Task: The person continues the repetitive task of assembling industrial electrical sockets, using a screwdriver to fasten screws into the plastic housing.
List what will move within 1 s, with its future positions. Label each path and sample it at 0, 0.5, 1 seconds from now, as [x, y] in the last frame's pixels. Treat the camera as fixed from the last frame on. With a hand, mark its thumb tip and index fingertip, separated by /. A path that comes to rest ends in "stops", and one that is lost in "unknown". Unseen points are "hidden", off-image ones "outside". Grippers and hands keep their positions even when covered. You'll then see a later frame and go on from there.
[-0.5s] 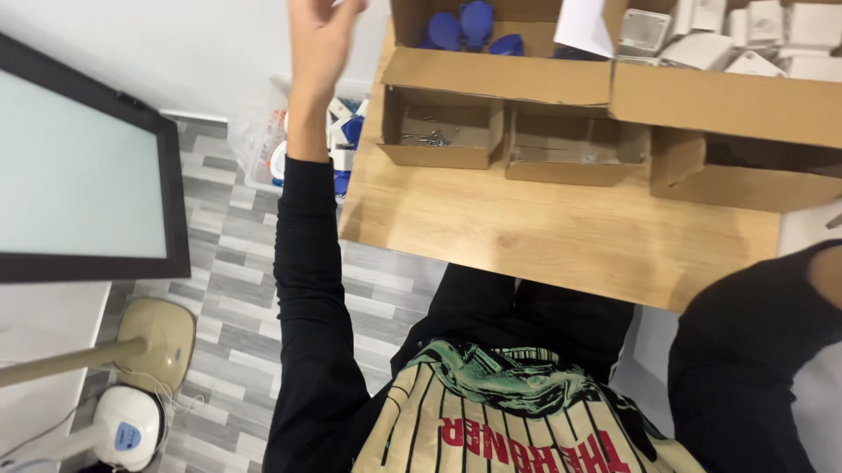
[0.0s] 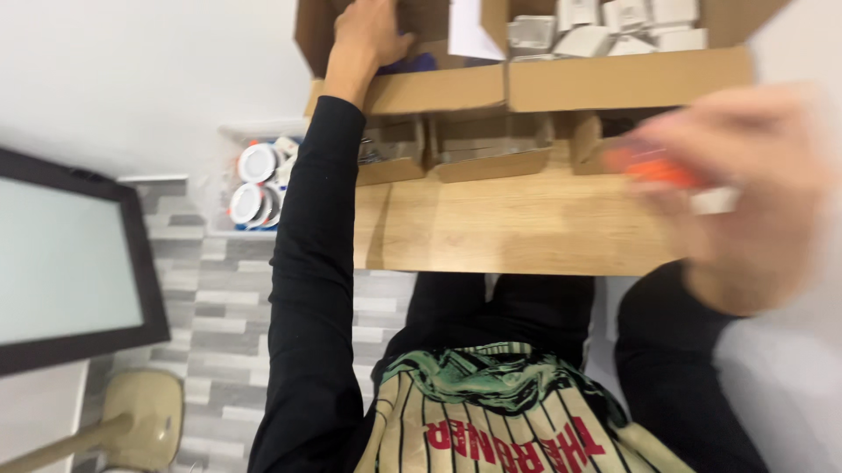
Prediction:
orange-handled screwdriver: [684, 171] [576, 211] [583, 205]
blue plastic socket cover: [389, 50] [400, 45] [392, 4]
left hand: [409, 36]/outside [395, 60]/[388, 25] [398, 21]/outside
right hand: [636, 179]/[645, 133] [512, 231]/[505, 215] [521, 221]/[515, 206]

